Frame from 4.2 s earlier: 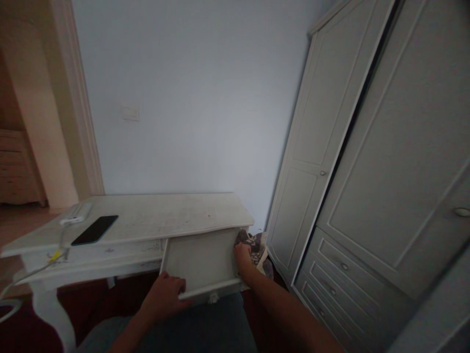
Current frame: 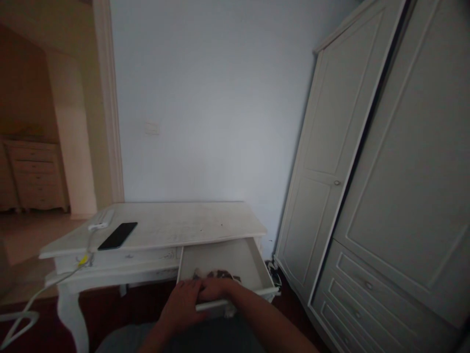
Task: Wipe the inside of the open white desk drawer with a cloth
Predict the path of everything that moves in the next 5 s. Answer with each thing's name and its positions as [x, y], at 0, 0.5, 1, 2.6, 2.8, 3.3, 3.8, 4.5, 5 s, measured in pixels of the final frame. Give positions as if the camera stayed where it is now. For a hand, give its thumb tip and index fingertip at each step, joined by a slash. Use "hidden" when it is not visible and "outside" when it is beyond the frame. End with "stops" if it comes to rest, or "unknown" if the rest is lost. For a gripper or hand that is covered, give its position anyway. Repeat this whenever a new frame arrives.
grey-brown cleaning cloth: [219, 277] [228, 281] [220, 279] [212, 291] [221, 293] [215, 298] [242, 291] [221, 297] [199, 301]
left hand: [205, 315]/[205, 285] [206, 313]/[200, 303] [205, 314]/[203, 290] [204, 310]/[200, 310] [207, 311]/[197, 308] stops
right hand: [190, 306]/[185, 303] [227, 295]/[232, 295] [195, 306]/[193, 302] [211, 277]/[215, 267] [231, 285]/[224, 277] [220, 320]/[216, 289] [250, 311]/[241, 281] [236, 322]/[222, 285] [214, 324]/[202, 290]

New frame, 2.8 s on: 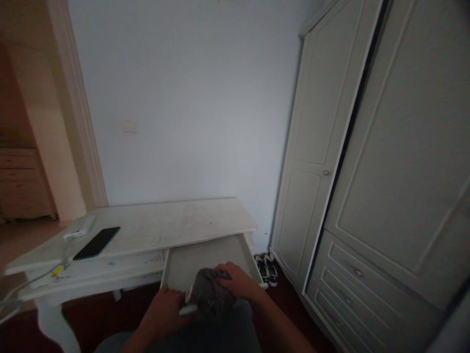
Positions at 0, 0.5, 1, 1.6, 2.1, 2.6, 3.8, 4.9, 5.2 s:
grey-brown cleaning cloth: [209, 292] [203, 298] [232, 288] [209, 296] [186, 302] hidden [226, 294] [165, 296] [174, 272]
left hand: [195, 312]/[186, 309] [191, 312]/[185, 309] [192, 314]/[184, 309] [192, 313]/[185, 310] [185, 318]/[184, 312] [191, 315]/[188, 303] [221, 311]/[222, 281] [165, 291]/[155, 278] [173, 260]/[168, 248]
right hand: [218, 284]/[212, 276] [207, 320]/[204, 288] [239, 308]/[230, 278] [224, 320]/[211, 284] [202, 324]/[190, 290] unknown

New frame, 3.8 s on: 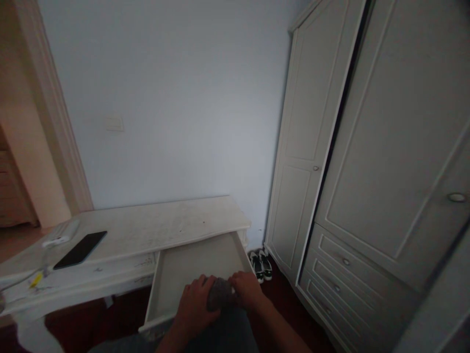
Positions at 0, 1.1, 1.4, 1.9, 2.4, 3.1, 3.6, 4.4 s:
grey-brown cleaning cloth: [220, 293] [156, 299] [165, 275] [187, 291] [183, 265] [184, 265] [192, 273] [207, 262]
left hand: [214, 310]/[215, 280] [156, 295]/[146, 282] [164, 262]/[159, 251] [179, 306]/[188, 278] [182, 257]/[179, 253] [179, 259]/[182, 249] [187, 280]/[196, 257] [209, 256]/[208, 243]
right hand: [229, 301]/[230, 289] [227, 307]/[228, 289] [226, 308]/[229, 290] [226, 308]/[228, 291] [223, 308]/[228, 299] [223, 312]/[231, 302] [225, 315]/[233, 304] [228, 304]/[232, 300]

